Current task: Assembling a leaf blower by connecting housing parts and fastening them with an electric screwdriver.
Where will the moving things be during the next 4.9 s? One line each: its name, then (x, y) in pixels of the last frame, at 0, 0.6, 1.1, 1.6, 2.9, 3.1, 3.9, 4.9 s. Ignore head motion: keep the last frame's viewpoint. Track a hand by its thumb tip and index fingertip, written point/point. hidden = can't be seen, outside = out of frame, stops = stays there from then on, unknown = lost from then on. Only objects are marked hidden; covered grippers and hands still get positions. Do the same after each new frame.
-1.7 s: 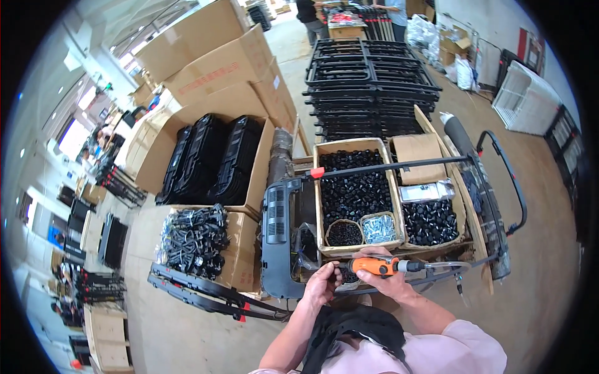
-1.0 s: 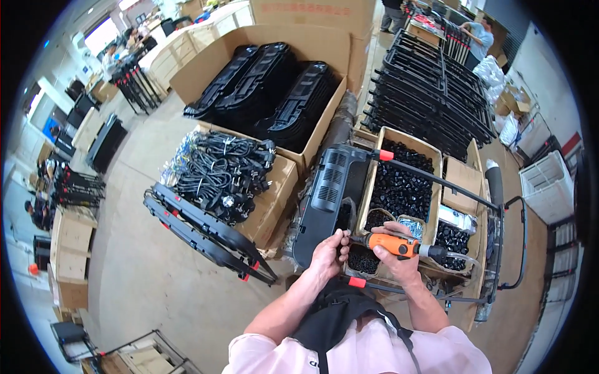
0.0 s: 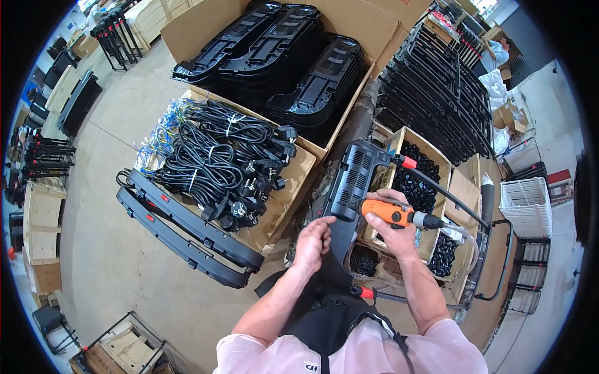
orange powered screwdriver: (389, 213) (373, 199) (369, 199) (356, 198) (403, 297) (400, 307) (382, 298) (371, 299)
left hand: (326, 225)/(334, 220) (327, 221)/(321, 209) (327, 220)/(323, 209) (320, 233)/(325, 232) (345, 280)/(353, 281) (346, 286)/(354, 286) (341, 275)/(346, 262) (327, 289)/(333, 291)
right hand: (368, 217)/(380, 194) (355, 207)/(363, 183) (349, 207)/(357, 185) (340, 206)/(343, 190) (389, 304)/(394, 285) (386, 313)/(390, 296) (367, 303)/(375, 285) (358, 305)/(359, 291)

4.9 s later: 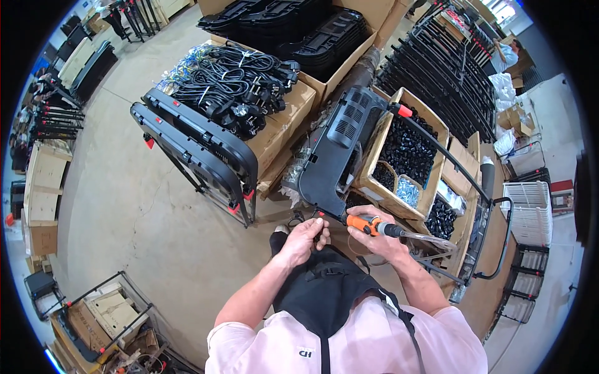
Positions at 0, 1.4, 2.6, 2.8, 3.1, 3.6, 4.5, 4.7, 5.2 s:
orange powered screwdriver: (365, 224) (371, 229) (339, 213) (352, 206) (362, 202) (357, 198) (328, 166) (329, 165) (359, 159)
left hand: (319, 220)/(326, 224) (320, 211)/(328, 213) (316, 220)/(327, 219) (314, 213)/(324, 213) (310, 197)/(321, 200) (311, 189)/(323, 192) (302, 196)/(311, 199) (298, 195)/(308, 199) (309, 169)/(317, 173)
right hand: (351, 230)/(353, 213) (351, 235)/(358, 213) (324, 218)/(328, 201) (331, 213)/(338, 191) (342, 207)/(354, 183) (339, 204)/(350, 181) (312, 172)/(317, 159) (312, 173)/(316, 160) (339, 166)/(348, 142)

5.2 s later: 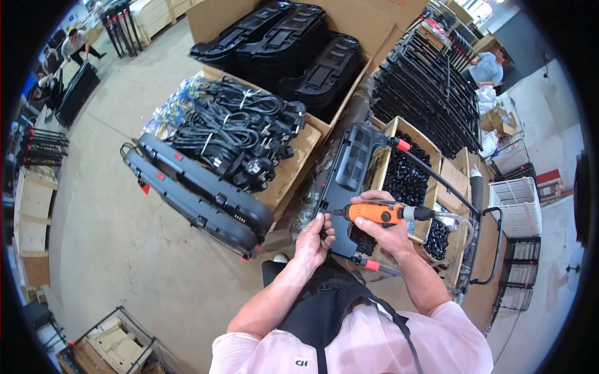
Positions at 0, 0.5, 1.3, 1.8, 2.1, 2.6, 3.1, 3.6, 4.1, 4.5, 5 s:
orange powered screwdriver: (376, 213) (432, 181) (413, 131) (410, 131) (409, 127) (421, 126) (415, 120) (394, 114) (391, 115) (405, 116) (399, 123)
left hand: (320, 215)/(328, 217) (376, 178)/(386, 181) (386, 190)/(389, 193) (379, 173)/(382, 176) (377, 156)/(382, 161) (368, 138)/(375, 140) (375, 139)/(382, 140) (380, 155)/(382, 157) (370, 149)/(376, 153) (359, 141)/(367, 143) (350, 140)/(358, 138)
right hand: (359, 222)/(365, 196) (420, 183)/(425, 166) (405, 133)/(407, 123) (401, 135)/(402, 128) (401, 132)/(401, 123) (411, 129)/(410, 117) (404, 123)/(404, 110) (385, 120)/(385, 112) (383, 122)/(383, 113) (394, 121)/(393, 107) (389, 128)/(387, 112)

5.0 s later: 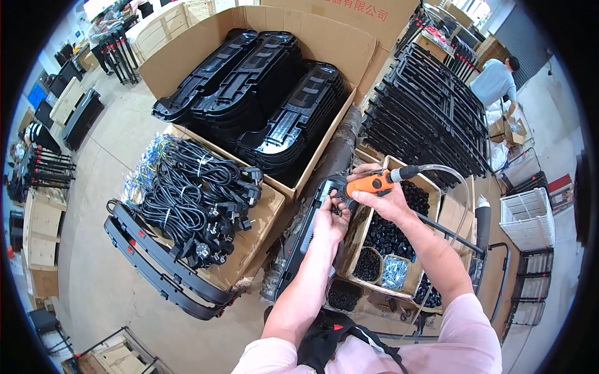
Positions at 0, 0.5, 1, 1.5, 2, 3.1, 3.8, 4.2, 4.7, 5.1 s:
orange powered screwdriver: (372, 184) (364, 180) (343, 175) (339, 174) (345, 173) (447, 270) (412, 239) stops
small black plastic wheel: hidden hidden hidden hidden hidden hidden (377, 233) (378, 259) (361, 276) (360, 279)
small black plastic wheel: hidden hidden hidden hidden hidden hidden hidden (368, 271) (348, 287) (350, 290)
left hand: (325, 194)/(334, 191) (325, 196)/(335, 191) (352, 237)/(360, 234) (347, 262)/(355, 261) (334, 271)/(342, 271) (366, 233)/(368, 223) (375, 228)/(376, 225) (375, 253)/(380, 257) (358, 273)/(363, 272) (357, 276)/(361, 275)
right hand: (356, 194)/(358, 170) (350, 191)/(353, 167) (332, 185)/(334, 169) (329, 185)/(331, 172) (331, 181)/(336, 163) (429, 269)/(434, 257) (397, 238)/(398, 236) (382, 272)/(386, 260) (387, 268)/(388, 268) (394, 265)/(392, 264)

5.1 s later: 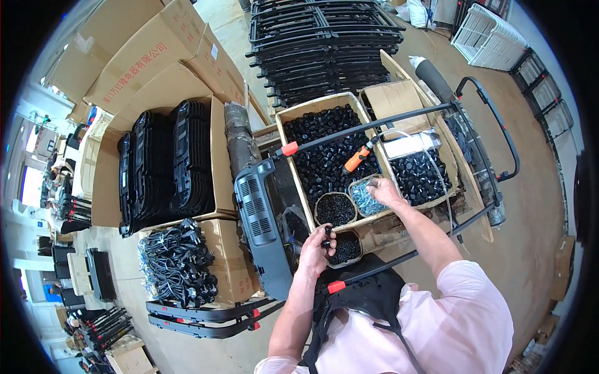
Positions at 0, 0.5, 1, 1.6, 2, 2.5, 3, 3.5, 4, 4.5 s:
small black plastic wheel: (328, 230) (327, 232) (308, 244) (304, 251) (303, 253) (293, 258) (283, 264) hidden hidden hidden
small black plastic wheel: (326, 245) (326, 244) (309, 255) (303, 260) (300, 264) (295, 269) hidden hidden hidden (295, 254)
silver metal pins: (372, 185) (354, 199) (316, 231) (305, 244) (297, 242) (298, 238) (293, 244) (288, 250) (283, 255) (293, 253)
left hand: (322, 229)/(328, 226) (321, 230)/(329, 226) (303, 242)/(310, 238) (297, 250)/(304, 248) (297, 253)/(305, 252) (287, 257)/(296, 257) (278, 265)/(288, 263) (280, 290)/(286, 284) (284, 281)/(287, 275) (296, 257)/(299, 249)
right hand: (367, 188)/(368, 188) (355, 196)/(355, 202) (312, 224)/(316, 230) (299, 240)/(304, 236) (292, 237)/(298, 233) (296, 229)/(294, 233) (284, 272)/(276, 262) (268, 270)/(263, 263) (276, 252)/(271, 249) (285, 245)/(280, 243)

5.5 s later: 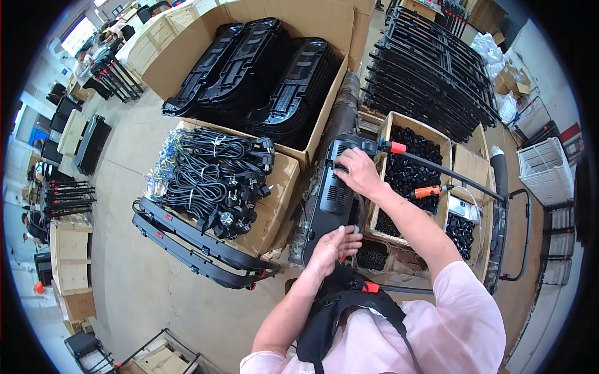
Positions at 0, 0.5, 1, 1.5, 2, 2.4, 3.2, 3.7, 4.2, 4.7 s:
orange powered screwdriver: (428, 192) (428, 192) (428, 192) (428, 192) (428, 192) (428, 192) (420, 183) (444, 198) (418, 189) (383, 159)
handful of small black screws: hidden hidden hidden hidden hidden (379, 215) (385, 240) (377, 216) (366, 202) (364, 205)
left hand: (342, 226)/(353, 228) (343, 235)/(352, 235) (352, 239)/(360, 240) (374, 229)/(378, 232) (381, 206)/(380, 209) (375, 206)/(382, 209) (385, 227)/(388, 228) (370, 200)/(379, 201) (360, 188)/(368, 187) (356, 191)/(367, 192)
right hand: (339, 173)/(339, 164) (328, 167)/(329, 159) (348, 170)/(350, 164) (384, 223)/(382, 219) (389, 222)/(387, 219) (398, 213)/(397, 204) (405, 187)/(411, 181) (427, 202)/(430, 185) (406, 196)/(410, 176) (372, 165)/(378, 146)

